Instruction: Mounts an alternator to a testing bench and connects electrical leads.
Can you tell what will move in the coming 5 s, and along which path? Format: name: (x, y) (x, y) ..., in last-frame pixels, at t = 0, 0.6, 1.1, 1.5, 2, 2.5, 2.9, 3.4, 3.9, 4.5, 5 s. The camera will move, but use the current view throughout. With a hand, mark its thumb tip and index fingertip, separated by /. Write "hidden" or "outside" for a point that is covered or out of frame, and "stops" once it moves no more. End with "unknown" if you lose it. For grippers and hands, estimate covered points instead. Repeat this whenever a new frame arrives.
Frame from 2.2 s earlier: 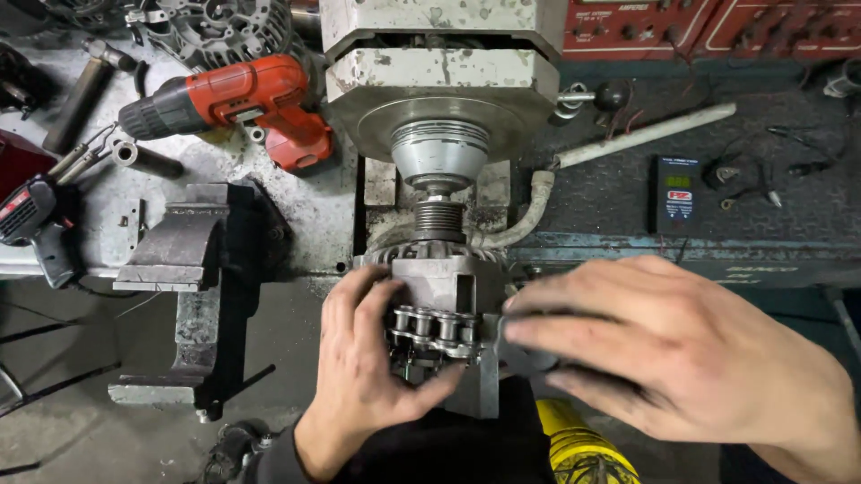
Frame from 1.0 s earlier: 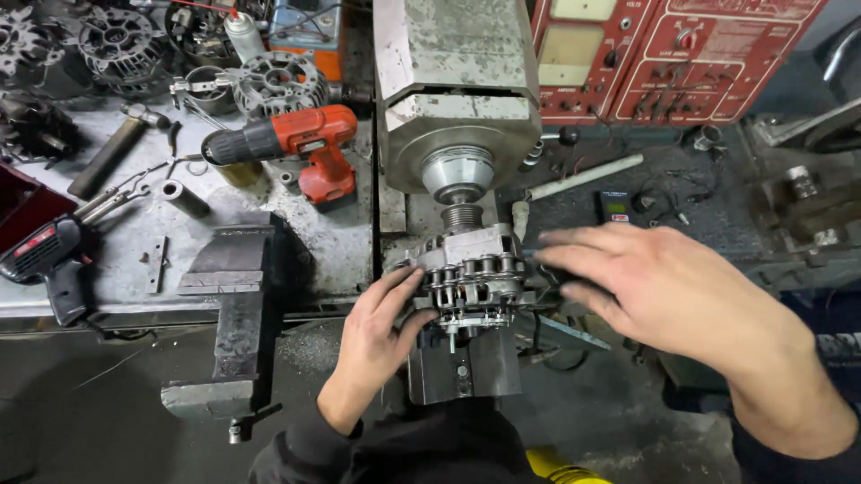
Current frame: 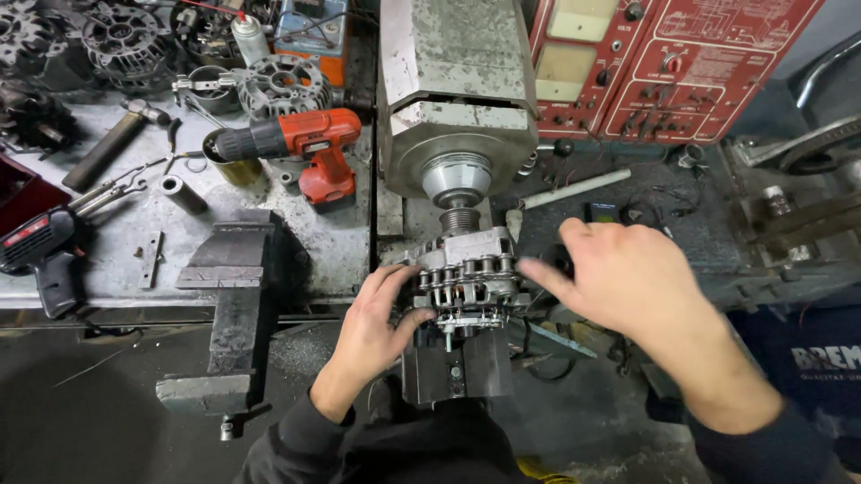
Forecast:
left hand: (430, 313)/(414, 265) (432, 314)/(427, 263) (431, 315)/(423, 266) (431, 315)/(439, 271) (428, 310)/(419, 269) (428, 308)/(416, 265) (427, 308)/(414, 266) (426, 309)/(410, 266) (425, 309)/(408, 267) (433, 313)/(422, 271) (482, 330)/(477, 311)
right hand: (531, 272)/(565, 246) (538, 298)/(533, 245) (533, 276)/(575, 242) (530, 258)/(567, 243) (537, 263)/(571, 242) (550, 268)/(563, 237) (547, 274)/(557, 236) (530, 282)/(555, 246) (522, 255)/(574, 254) (546, 287)/(554, 240) (551, 294)/(574, 240)

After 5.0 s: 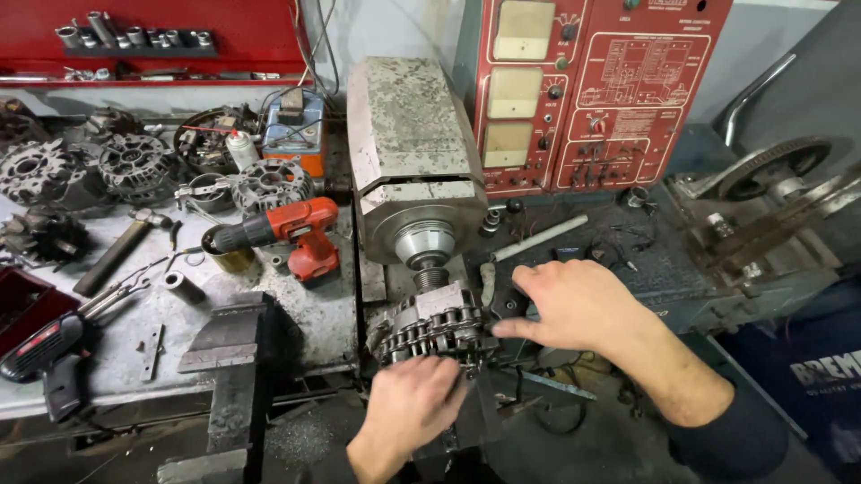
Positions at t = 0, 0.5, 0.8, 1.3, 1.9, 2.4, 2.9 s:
black star-shaped clamp knob: (514, 304) (507, 312) (510, 307) (509, 315) (512, 326) (505, 322) (507, 312)
left hand: (457, 381)/(450, 363) (405, 324)/(399, 328) (405, 320)/(395, 331) (401, 323)/(393, 333) (374, 339)/(364, 327) (369, 336)/(359, 335) (367, 396)/(355, 398)
right hand: (507, 337)/(522, 289) (509, 338)/(511, 291) (498, 330)/(510, 289) (500, 341)/(534, 321) (508, 340)/(492, 317) (501, 313)/(492, 288) (526, 332)/(489, 292)

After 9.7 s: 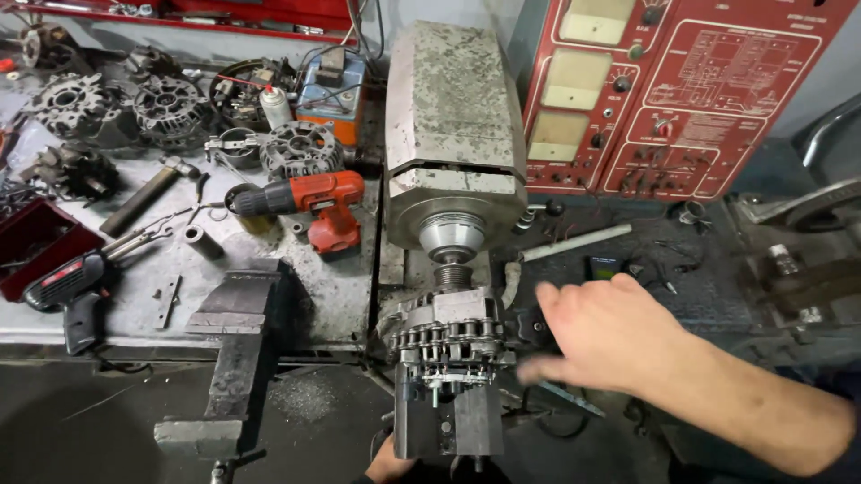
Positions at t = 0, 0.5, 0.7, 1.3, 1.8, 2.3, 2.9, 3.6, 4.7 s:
right hand: (533, 378)/(549, 307) (538, 360)/(562, 320) (555, 379)/(517, 312) (528, 357)/(521, 311) (530, 351)/(559, 311) (549, 353)/(561, 301) (545, 359)/(542, 304) (527, 337)/(555, 303) (615, 442)/(619, 433)

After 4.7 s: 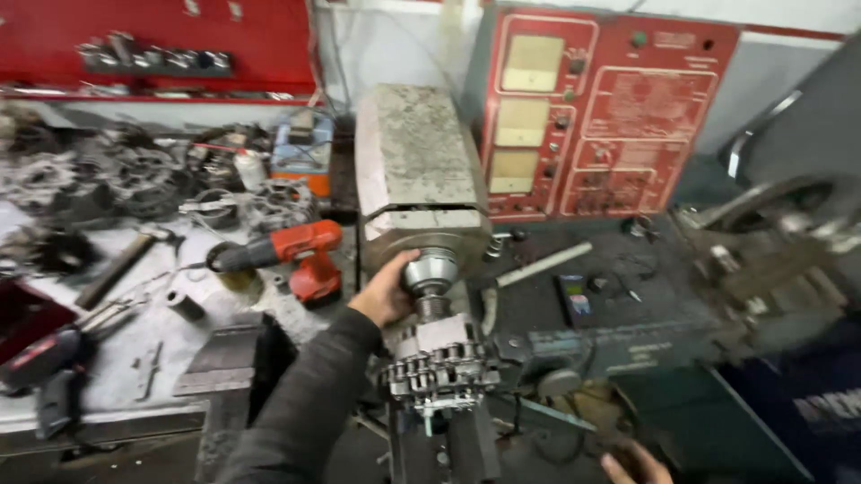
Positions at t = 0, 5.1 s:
left hand: (416, 250)/(435, 259) outside
right hand: (608, 452)/(611, 443) outside

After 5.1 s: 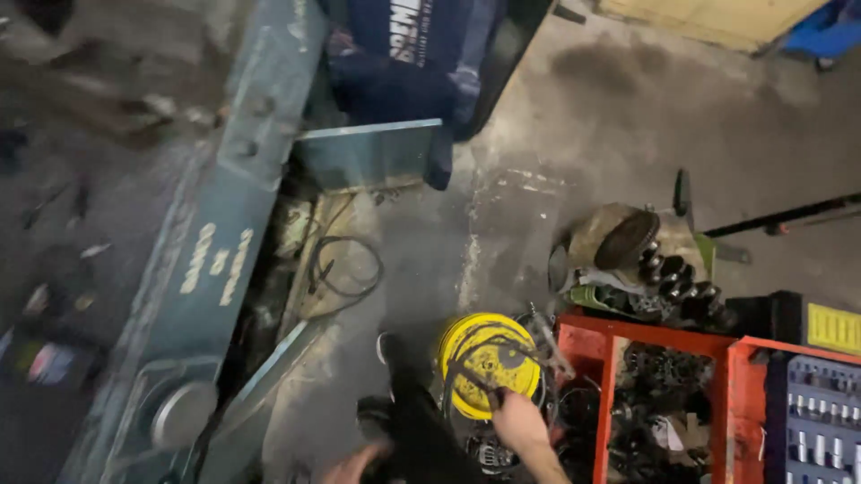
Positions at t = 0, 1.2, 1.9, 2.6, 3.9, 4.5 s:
black jumper cable with metal clamps: (495, 374) (395, 447) (465, 304) (453, 297) (564, 283) (455, 255)
left hand: (402, 473)/(391, 427) (385, 448)/(371, 414) (411, 280)/(409, 275) (419, 268)/(418, 269) (409, 305)/(391, 280) (319, 354)/(293, 328)
right hand: (494, 400)/(502, 400) outside/(386, 438) (469, 316)/(474, 282) (474, 314)/(480, 296) (551, 309)/(551, 304) (450, 268)/(456, 228)

